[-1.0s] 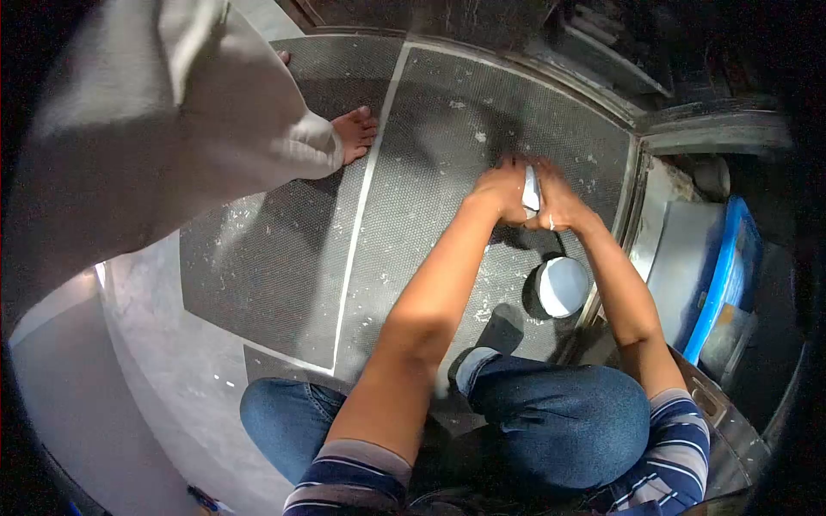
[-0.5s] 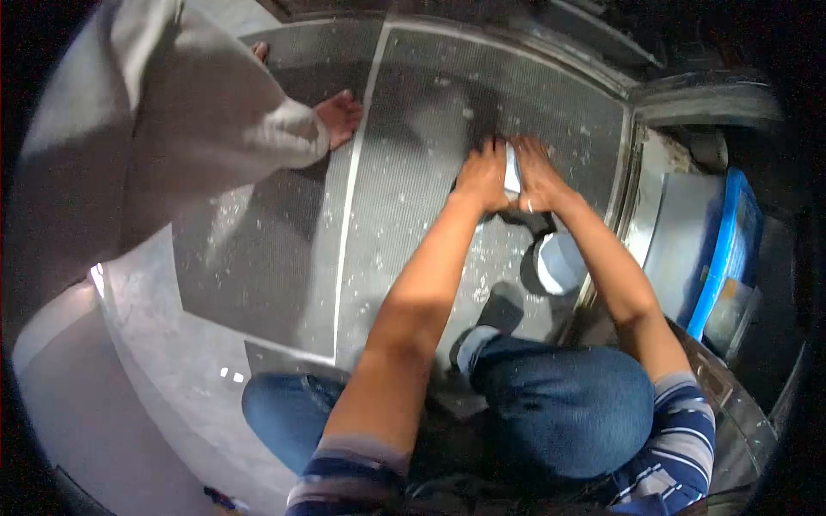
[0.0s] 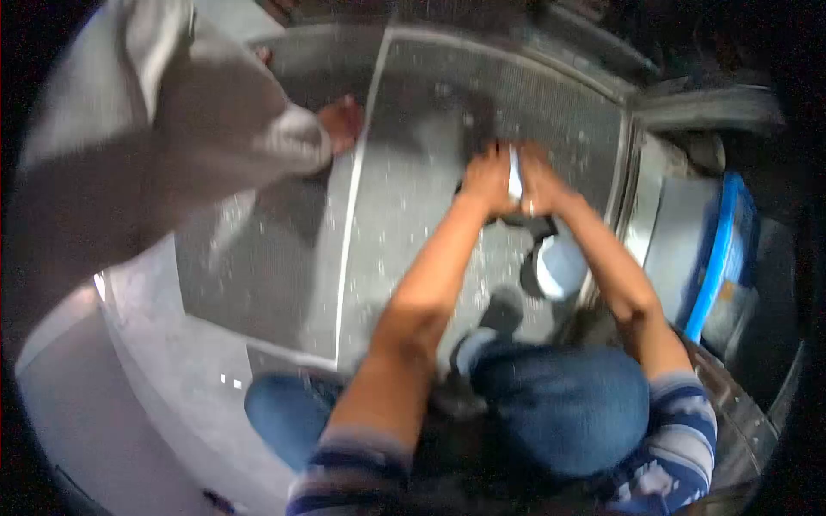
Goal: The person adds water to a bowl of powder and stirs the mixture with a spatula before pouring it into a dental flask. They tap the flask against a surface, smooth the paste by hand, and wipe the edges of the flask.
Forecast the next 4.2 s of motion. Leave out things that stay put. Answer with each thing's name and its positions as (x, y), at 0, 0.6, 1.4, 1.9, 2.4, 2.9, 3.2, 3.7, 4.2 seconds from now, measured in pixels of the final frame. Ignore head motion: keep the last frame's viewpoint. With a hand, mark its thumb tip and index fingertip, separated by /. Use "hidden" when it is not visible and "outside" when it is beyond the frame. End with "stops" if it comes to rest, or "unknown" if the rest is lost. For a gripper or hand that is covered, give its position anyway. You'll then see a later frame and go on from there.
left hand: (514, 203)/(500, 141) (505, 218)/(493, 155) (510, 225)/(494, 156) (510, 226)/(494, 156) (510, 225)/(493, 156) (504, 219)/(489, 155) (507, 223)/(492, 154) (508, 214)/(495, 153) (506, 218)/(496, 165)
right hand: (512, 205)/(506, 144) (528, 235)/(560, 170) (526, 212)/(535, 149) (536, 223)/(540, 166) (519, 241)/(523, 187) unknown

